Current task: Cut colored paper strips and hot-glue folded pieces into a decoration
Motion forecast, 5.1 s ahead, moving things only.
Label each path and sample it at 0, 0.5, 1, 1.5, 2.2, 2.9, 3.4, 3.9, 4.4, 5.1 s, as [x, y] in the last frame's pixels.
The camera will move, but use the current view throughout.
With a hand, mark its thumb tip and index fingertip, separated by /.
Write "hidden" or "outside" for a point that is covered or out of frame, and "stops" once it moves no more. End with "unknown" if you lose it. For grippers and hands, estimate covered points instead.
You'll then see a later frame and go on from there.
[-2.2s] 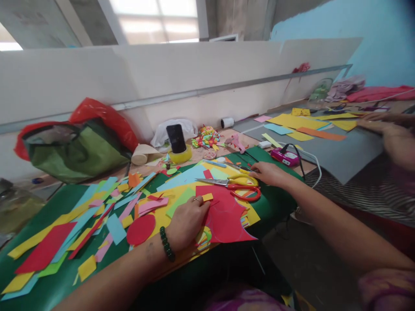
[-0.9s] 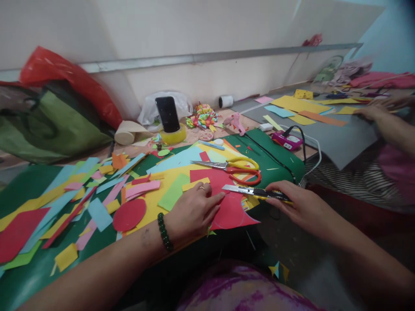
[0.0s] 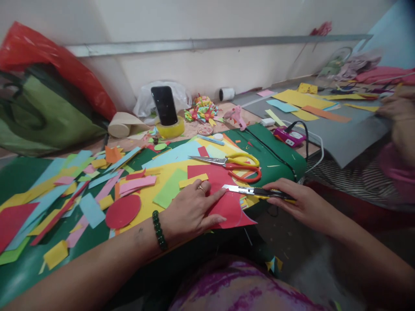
yellow and black utility knife: [257, 192] [256, 193] [259, 195] [254, 196] [255, 197] [252, 197] [253, 197] [255, 199] [253, 200] [248, 196]
left hand: [227, 222]/[226, 189] [228, 225]/[225, 188] [229, 227]/[226, 189] [213, 226]/[214, 190] [216, 231]/[216, 190] unknown
right hand: [269, 197]/[262, 191] [268, 198]/[261, 192] [267, 201]/[260, 195] [263, 200]/[256, 194] [263, 202]/[256, 196] [262, 203]/[255, 196] [262, 202]/[255, 195] [264, 205]/[257, 198] [261, 205]/[253, 199] [257, 201]/[250, 195]

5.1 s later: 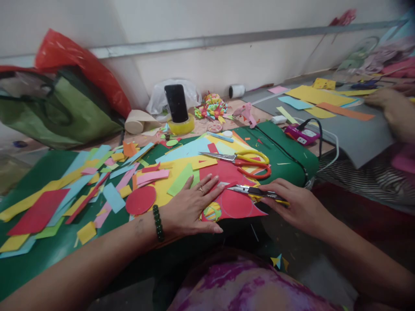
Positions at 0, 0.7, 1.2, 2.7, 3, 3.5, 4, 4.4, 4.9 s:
yellow and black utility knife: [257, 192] [256, 196] [254, 194] [248, 197] [244, 197] [240, 198] [236, 200] [233, 201] [231, 203]
right hand: [266, 197]/[259, 191] [264, 199]/[258, 195] [263, 199]/[255, 193] [257, 203]/[251, 196] [253, 202]/[248, 197] [250, 204]/[245, 199] [246, 205]/[241, 200] [243, 205]/[239, 201] [240, 207]/[237, 202]

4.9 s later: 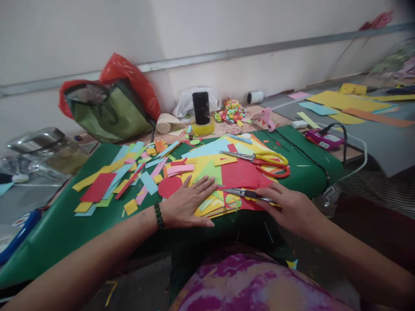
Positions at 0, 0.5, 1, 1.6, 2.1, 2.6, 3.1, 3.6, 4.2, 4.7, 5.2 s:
yellow and black utility knife: [250, 194] [259, 191] [258, 191] [259, 194] [256, 194] [256, 194] [256, 195] [253, 195] [253, 195] [258, 194] [267, 164]
left hand: [216, 229]/[220, 186] [231, 223]/[229, 181] [228, 228]/[229, 183] [229, 230]/[229, 186] unknown
right hand: [259, 198]/[255, 195] [267, 195]/[262, 190] [266, 196]/[261, 191] [268, 198]/[263, 193] [267, 200]/[262, 196] [266, 199]/[261, 195] [266, 199]/[261, 195] [262, 200]/[258, 196] [261, 201]/[258, 196] [270, 199]/[265, 195] [277, 169]/[273, 162]

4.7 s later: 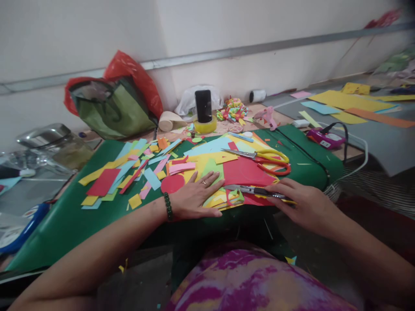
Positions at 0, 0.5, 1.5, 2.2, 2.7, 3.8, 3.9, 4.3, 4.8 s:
yellow and black utility knife: [259, 191] [270, 162] [233, 151] [231, 154] stops
thin red paper strip: [235, 185] [235, 185] [222, 166] [192, 145] [198, 141] [199, 149] [200, 149] [199, 150] [193, 145]
left hand: [223, 215]/[225, 181] [227, 182]/[224, 177] [215, 172]/[218, 175] [197, 143]/[201, 151] [195, 140]/[198, 153] [204, 154]/[199, 154] [207, 153]/[200, 152] [207, 150]/[202, 154] [199, 142]/[191, 146]
right hand: [270, 195]/[265, 192] [279, 166]/[274, 160] [233, 162]/[230, 162] [209, 139]/[210, 144] [209, 136]/[208, 140] [202, 146]/[202, 151] [201, 147]/[201, 153] [198, 146]/[202, 153] [198, 150]/[203, 156]

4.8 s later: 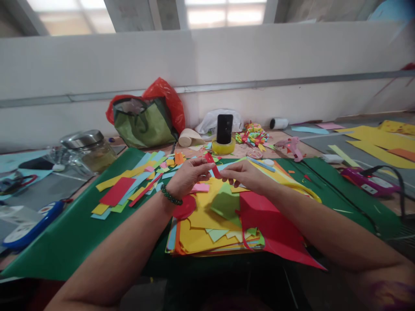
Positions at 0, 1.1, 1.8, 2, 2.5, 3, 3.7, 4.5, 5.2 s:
thin red paper strip: [214, 168] [214, 165] [214, 158] [215, 158] [219, 161] [227, 171] [227, 174] [223, 173] [227, 175]
left hand: [220, 166]/[211, 168] [221, 165]/[212, 168] [227, 169]/[219, 172] [223, 168]/[217, 174] [215, 172]/[217, 176] [233, 181]/[225, 185] [236, 185]/[227, 189] [231, 178]/[230, 183] [230, 178]/[231, 183]
right hand: [218, 173]/[221, 180] [217, 176]/[216, 180] [218, 170]/[219, 177] [224, 165]/[227, 167] [221, 166]/[223, 162] [226, 160]/[222, 163] [224, 165]/[222, 166] [225, 169]/[224, 162] [226, 163]/[226, 159]

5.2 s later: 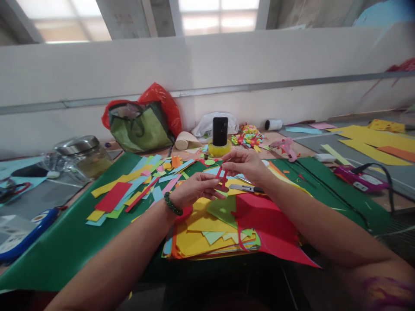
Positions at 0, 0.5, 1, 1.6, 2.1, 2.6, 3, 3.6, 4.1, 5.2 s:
thin red paper strip: [222, 177] [223, 178] [223, 175] [220, 175] [218, 175] [218, 180] [220, 181] [217, 183] [211, 171] [211, 174]
left hand: [225, 181]/[227, 185] [227, 178]/[229, 184] [228, 180]/[228, 184] [225, 181]/[224, 183] [218, 164]/[226, 179] [223, 178]/[219, 181] [224, 182]/[219, 181] [225, 185]/[219, 182] [217, 169]/[206, 169] [212, 164]/[211, 166]
right hand: [220, 166]/[221, 161] [219, 166]/[222, 163] [218, 166]/[222, 163] [218, 168]/[221, 163] [219, 168]/[221, 167] [218, 177]/[217, 170] [216, 180]/[217, 170] [213, 177]/[217, 174] [212, 179]/[214, 180] [213, 183]/[218, 187]

